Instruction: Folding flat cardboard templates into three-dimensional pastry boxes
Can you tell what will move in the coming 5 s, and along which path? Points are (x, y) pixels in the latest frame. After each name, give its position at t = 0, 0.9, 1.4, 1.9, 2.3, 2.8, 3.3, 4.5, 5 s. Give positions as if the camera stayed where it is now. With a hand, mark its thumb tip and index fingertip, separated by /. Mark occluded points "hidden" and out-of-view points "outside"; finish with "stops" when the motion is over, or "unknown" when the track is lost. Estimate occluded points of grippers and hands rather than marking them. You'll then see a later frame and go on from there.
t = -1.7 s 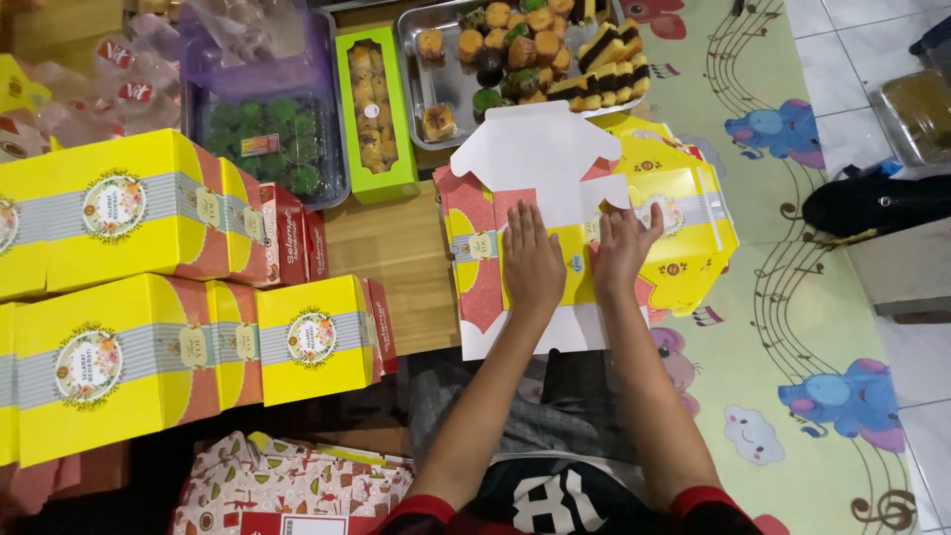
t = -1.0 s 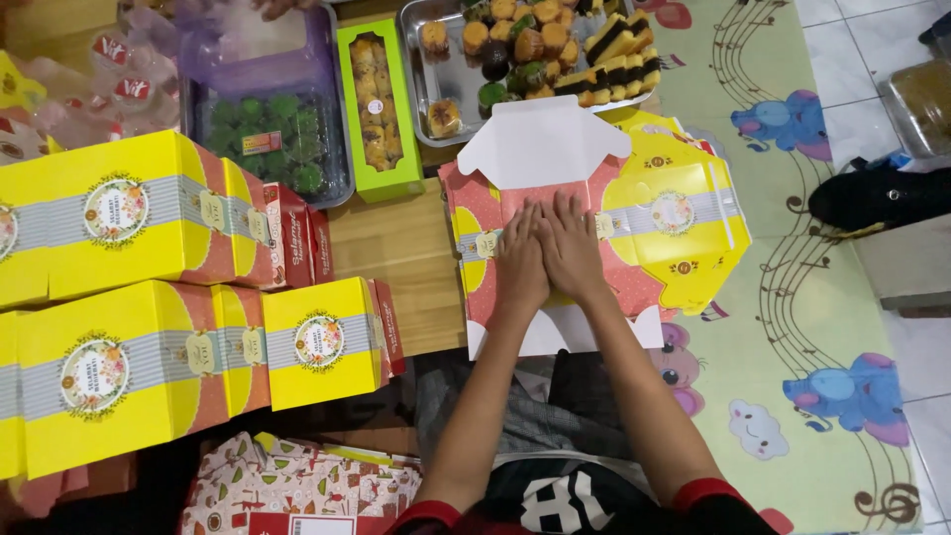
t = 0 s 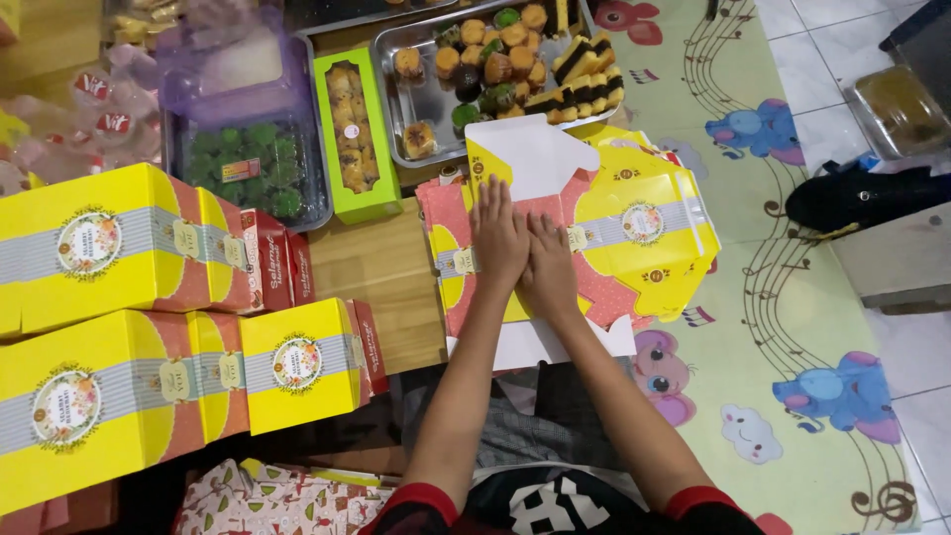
yellow and pink cardboard box template with white inside: (535, 244) (522, 238) (525, 237) (524, 240) (524, 237) (523, 245) (510, 226) (511, 225) (506, 216)
left hand: (517, 207)/(508, 179) (528, 209)/(514, 179) (531, 211)/(515, 176) (536, 213)/(521, 177) (535, 213)/(522, 181) (522, 220)/(514, 190) (511, 197)/(504, 168) (467, 362)/(431, 337) (525, 355)/(521, 323)
right hand: (521, 254)/(517, 227) (506, 190)/(514, 170) (500, 198)/(518, 174) (492, 194)/(519, 164) (521, 204)/(527, 181) (602, 338)/(629, 295) (560, 335)/(567, 301) (507, 360)/(525, 312) (544, 355)/(527, 312)

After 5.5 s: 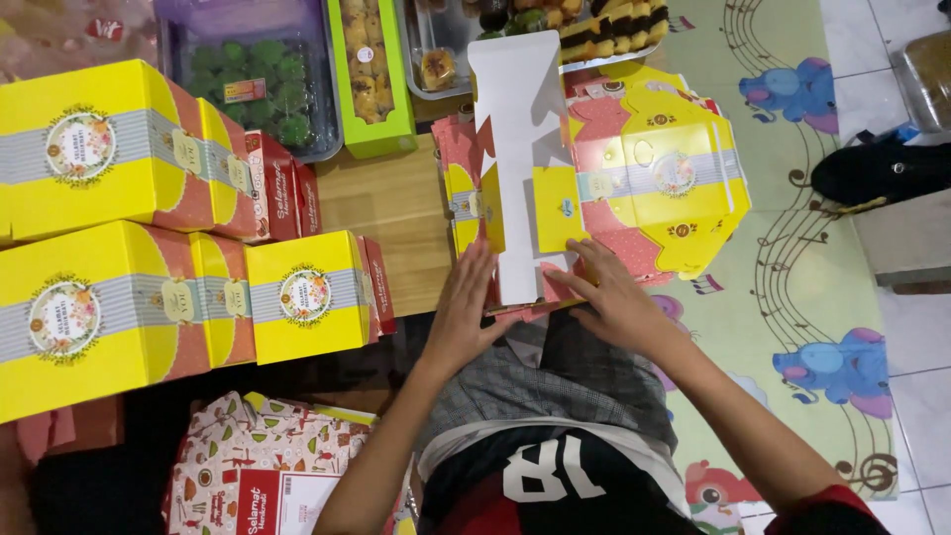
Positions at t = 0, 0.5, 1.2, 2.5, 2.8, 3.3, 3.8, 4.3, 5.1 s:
yellow and pink cardboard box template with white inside: (526, 175) (522, 170) (530, 159) (528, 147) (522, 153) (523, 160) (529, 160) (526, 160) (527, 176)
left hand: (523, 314)/(496, 252) (507, 310)/(511, 255) (520, 300)/(508, 251) (506, 234)/(468, 210) (505, 244)/(495, 234) (500, 250)/(471, 234) (494, 245)/(493, 244) (475, 246)/(476, 239) (479, 225)/(489, 206)
right hand: (574, 310)/(550, 273) (586, 291)/(563, 255) (586, 257)/(592, 229) (562, 237)/(591, 218) (549, 246)/(557, 232) (552, 249)/(579, 243) (547, 253)/(561, 244) (560, 257)/(560, 252) (591, 206)/(588, 197)

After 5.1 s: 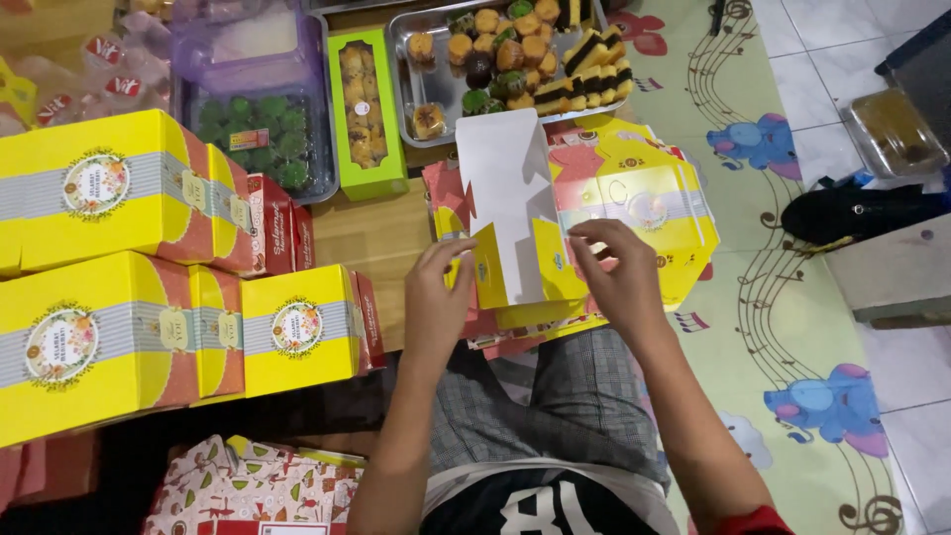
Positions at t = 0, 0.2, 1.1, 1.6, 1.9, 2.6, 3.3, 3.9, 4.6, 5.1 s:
yellow and pink cardboard box template with white inside: (513, 213) (509, 203) (511, 213) (521, 211) (531, 283) (529, 299) (532, 305) stops
left hand: (470, 257)/(479, 240) (522, 246)/(526, 223) (470, 221)/(462, 225) (470, 236)/(462, 231) (465, 257)/(483, 246) (440, 286)/(479, 262) (510, 284)/(514, 261) (515, 288)/(515, 265) (509, 279)/(521, 262) (503, 369)/(488, 314)
right hand: (572, 239)/(569, 231) (522, 264)/(524, 240) (562, 211)/(570, 211) (576, 229)/(579, 213) (596, 250)/(579, 242) (539, 293)/(527, 272) (615, 327)/(597, 316) (593, 332)/(602, 310) (534, 298)/(536, 273) (539, 305)/(540, 284)

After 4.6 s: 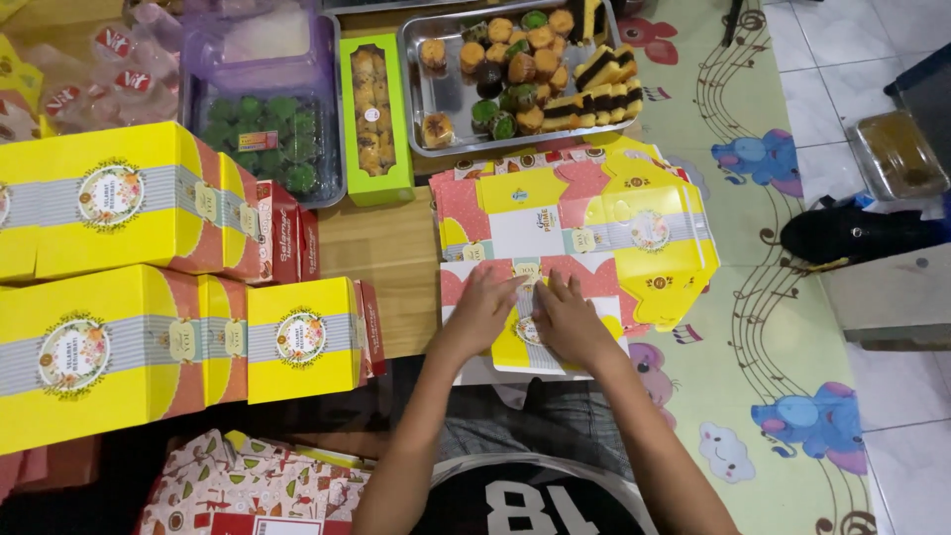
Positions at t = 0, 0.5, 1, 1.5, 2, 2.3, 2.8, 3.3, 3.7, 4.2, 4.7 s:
left hand: (513, 293)/(525, 275) (505, 383)/(491, 327) (459, 377)/(486, 352) (526, 312)/(525, 276) (521, 312)/(524, 272) (525, 321)/(527, 271) (516, 391)/(509, 311) (504, 379)/(497, 286) (499, 332)/(489, 274) (491, 252)/(477, 237) (518, 264)/(515, 239)
right hand: (537, 311)/(539, 285) (541, 318)/(543, 296) (534, 330)/(540, 288) (534, 327)/(540, 289) (536, 321)/(546, 281) (539, 319)/(545, 280) (551, 308)/(548, 282) (562, 328)/(554, 279) (560, 336)/(543, 266) (553, 249)/(552, 227) (521, 258)/(523, 230)

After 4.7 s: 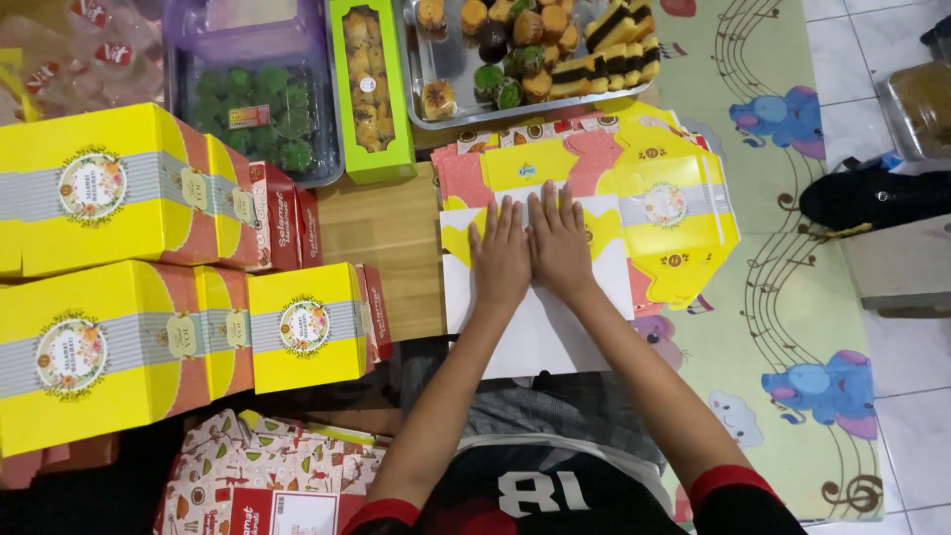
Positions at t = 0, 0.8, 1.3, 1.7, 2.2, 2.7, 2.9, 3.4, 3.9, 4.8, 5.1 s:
yellow and pink cardboard box template with white inside: (536, 282) (538, 280) (538, 278) (539, 282) (536, 278) (535, 282) (530, 279) (525, 249) (524, 249) (528, 248) (532, 240)
left hand: (525, 234)/(522, 208) (532, 230)/(531, 202) (533, 241)/(529, 209) (533, 240)/(529, 208) (507, 281)/(501, 250) (526, 321)/(488, 280) (528, 321)/(495, 282) (530, 320)/(500, 282) (464, 359)/(439, 327) (458, 370)/(453, 358) (463, 333)/(472, 332)
right hand: (529, 228)/(531, 198) (540, 246)/(540, 212) (538, 246)/(540, 210) (545, 277)/(548, 238) (534, 293)/(543, 238) (540, 266)/(534, 219) (558, 195)/(549, 169) (546, 170)/(539, 166) (616, 305)/(606, 306) (485, 301)/(489, 276) (497, 300)/(501, 280)

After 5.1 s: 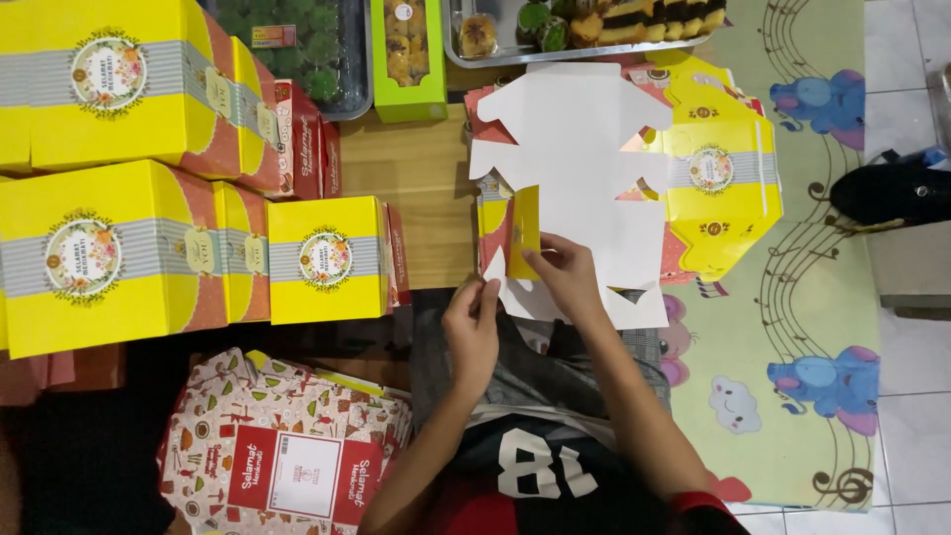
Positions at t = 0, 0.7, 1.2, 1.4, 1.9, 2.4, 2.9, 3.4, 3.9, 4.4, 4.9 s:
yellow and pink cardboard box template with white inside: (571, 196) (569, 188) (574, 182) (575, 182) (569, 174) (582, 175) (608, 197) (633, 221) (629, 219) (636, 216) (635, 207)
left hand: (492, 282)/(500, 283) (523, 253)/(512, 256) (519, 237)/(502, 235) (512, 243)/(507, 244) (504, 249)/(502, 257) (628, 313)/(650, 293) (608, 333)/(609, 325) (500, 275)/(521, 268) (473, 266)/(490, 260) (530, 247)/(528, 244) (530, 236)/(532, 225)
right hand: (525, 256)/(530, 238) (518, 257)/(517, 249) (513, 295)/(516, 251) (522, 295)/(507, 253) (538, 279)/(536, 249) (680, 263)/(652, 232) (633, 314)/(623, 291) (579, 313)/(578, 285) (597, 240)/(598, 226) (593, 228)/(606, 219) (594, 238)/(592, 233)

